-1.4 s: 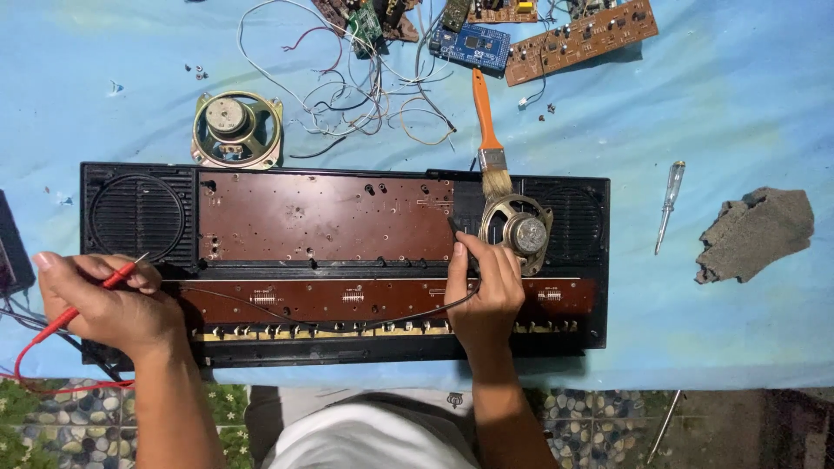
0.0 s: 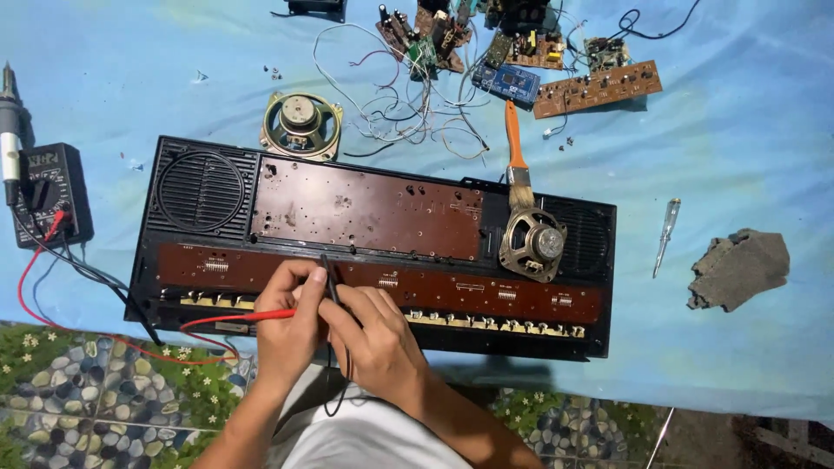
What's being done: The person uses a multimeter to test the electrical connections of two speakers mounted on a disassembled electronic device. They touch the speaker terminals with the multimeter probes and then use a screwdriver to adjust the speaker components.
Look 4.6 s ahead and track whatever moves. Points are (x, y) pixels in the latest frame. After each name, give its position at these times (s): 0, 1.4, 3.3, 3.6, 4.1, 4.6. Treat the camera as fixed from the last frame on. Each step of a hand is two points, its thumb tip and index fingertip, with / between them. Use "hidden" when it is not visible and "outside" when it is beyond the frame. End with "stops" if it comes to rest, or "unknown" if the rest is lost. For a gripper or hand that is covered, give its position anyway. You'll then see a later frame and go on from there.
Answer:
red multimeter probe: (276, 314) hidden hidden outside outside outside
black multimeter probe: (331, 283) hidden hidden outside outside outside
right hand: (329, 326)/(321, 301) (443, 305)/(439, 285) (427, 317)/(419, 302) (429, 315)/(429, 303) (424, 313)/(422, 301) (421, 314)/(415, 301)

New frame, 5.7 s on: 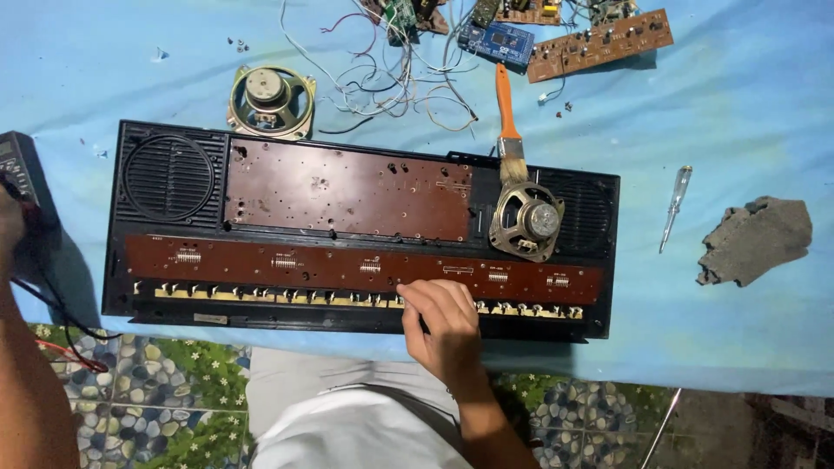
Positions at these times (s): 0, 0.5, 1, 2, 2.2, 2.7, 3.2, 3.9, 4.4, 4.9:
small speaker with dull silver frame: (529, 221) (529, 221) (529, 221) (573, 213) (571, 209) (570, 209) (585, 210) (575, 203) stops
right hand: (411, 297)/(396, 288) (405, 298)/(392, 286) (455, 283)/(450, 273) (568, 224)/(591, 189) (568, 220)/(593, 187) (564, 219)/(590, 190) (570, 203)/(614, 196) (558, 188)/(606, 206) (566, 198)/(603, 211) (563, 196)/(602, 210)

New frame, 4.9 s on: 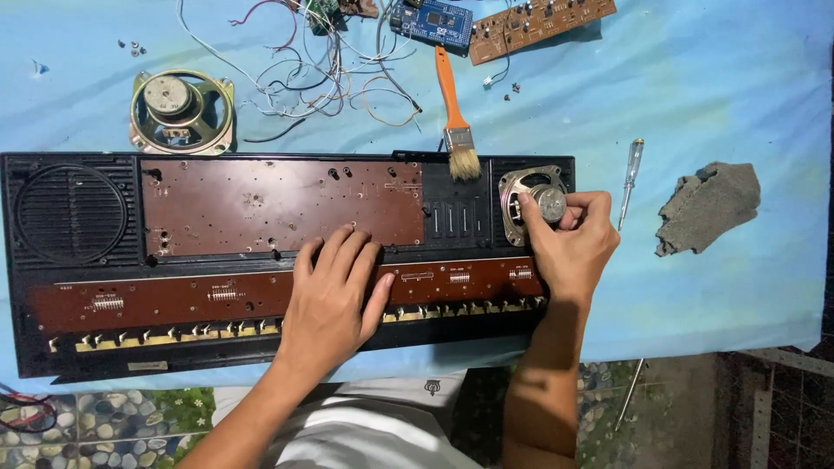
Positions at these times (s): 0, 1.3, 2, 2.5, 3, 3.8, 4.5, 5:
left hand: (394, 271)/(378, 241) (465, 310)/(445, 244) (485, 289)/(474, 223) (511, 281)/(505, 213) (526, 272)/(523, 202) (528, 270)/(525, 202) stops
right hand: (524, 197)/(563, 206) (544, 215)/(588, 208) (535, 218)/(570, 198) (533, 214)/(568, 195) (530, 213)/(566, 193) (534, 212)/(572, 192) (633, 224)/(654, 213) (621, 169)/(639, 168)

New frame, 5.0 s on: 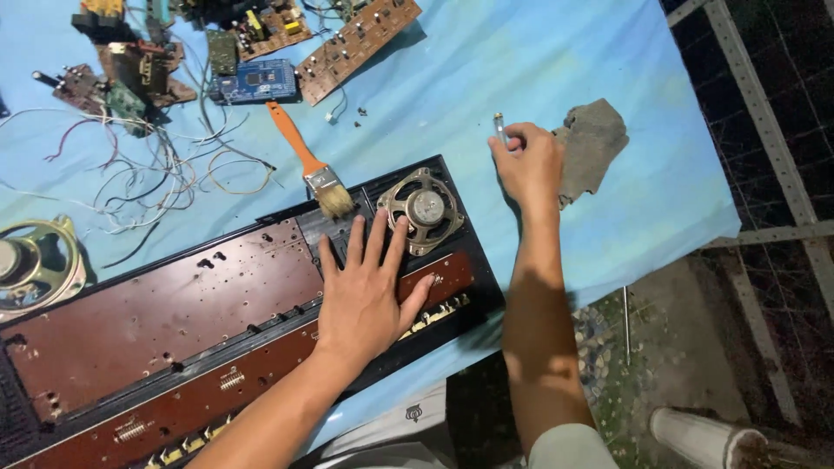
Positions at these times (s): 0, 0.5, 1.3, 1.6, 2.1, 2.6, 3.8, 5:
clear-handled tester screwdriver: (504, 138) (610, 163) (396, 91) (372, 92) (379, 98) (437, 116) (453, 152) (486, 167)
small metal screw: hidden hidden hidden hidden (366, 104) (411, 116) (425, 165) hidden
right hand: (491, 144)/(507, 136) (630, 149)/(645, 137) (383, 96)/(377, 87) (364, 100)/(357, 87) (371, 105)/(369, 103) (415, 124)/(412, 119) (432, 173)/(434, 165) (435, 170)/(438, 167)

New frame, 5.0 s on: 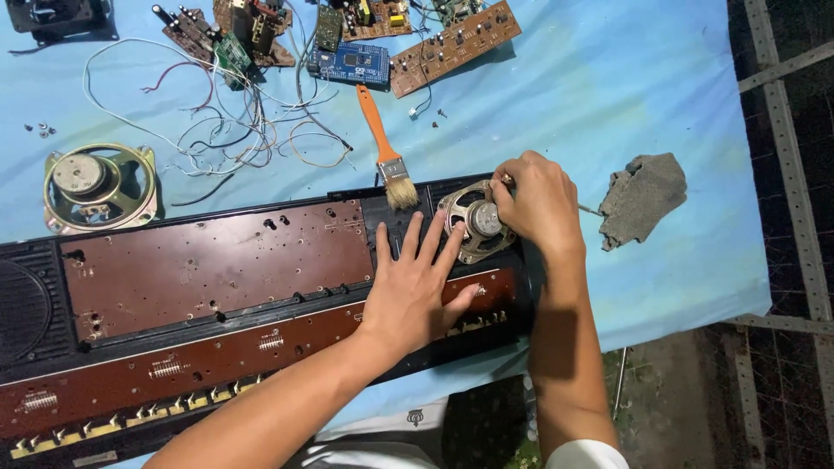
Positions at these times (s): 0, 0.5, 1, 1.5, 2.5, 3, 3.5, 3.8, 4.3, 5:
clear-handled tester screwdriver: (554, 197) (552, 196) (549, 195) (550, 197) (546, 194) (547, 192) (544, 191) (516, 176) (528, 169) (552, 178)
small metal screw: hidden hidden hidden hidden hidden hidden hidden hidden (499, 170) (520, 174)
right hand: (499, 188)/(501, 186) (498, 184)/(501, 191) (499, 181)/(500, 184) (498, 185)/(501, 187) (496, 182)/(500, 189) (495, 180)/(504, 187) (496, 179)/(497, 184) (497, 183)/(497, 183) (508, 178)/(508, 175) (529, 181)/(525, 178)

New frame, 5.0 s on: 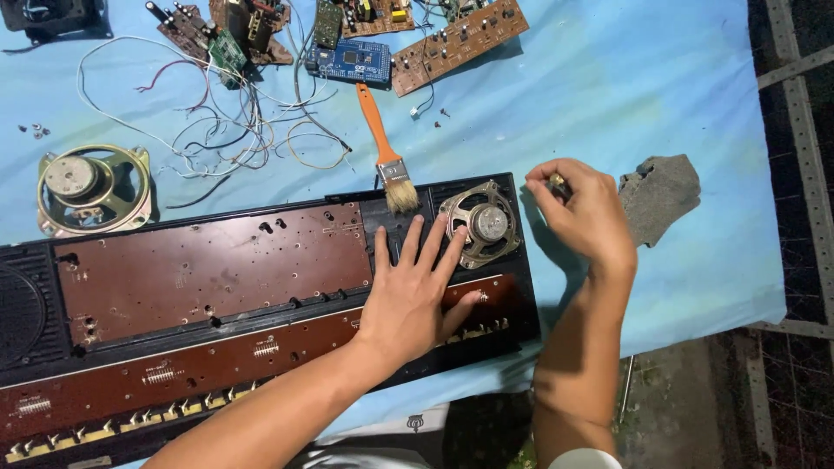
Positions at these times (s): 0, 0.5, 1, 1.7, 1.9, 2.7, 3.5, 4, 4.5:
clear-handled tester screwdriver: (560, 185) (524, 175) (519, 177) (513, 172) (514, 172) (544, 168) (528, 178) (530, 176) (531, 172)
small metal screw: (526, 180) (488, 179) hidden hidden hidden (507, 178) (496, 185) stops
right hand: (536, 188)/(532, 185) (493, 178)/(504, 185) (492, 183)/(503, 189) (488, 181)/(497, 179) (484, 184)/(493, 181) (510, 182)/(516, 180) (498, 191)/(501, 189) (502, 190)/(503, 190) (507, 189)/(506, 186)

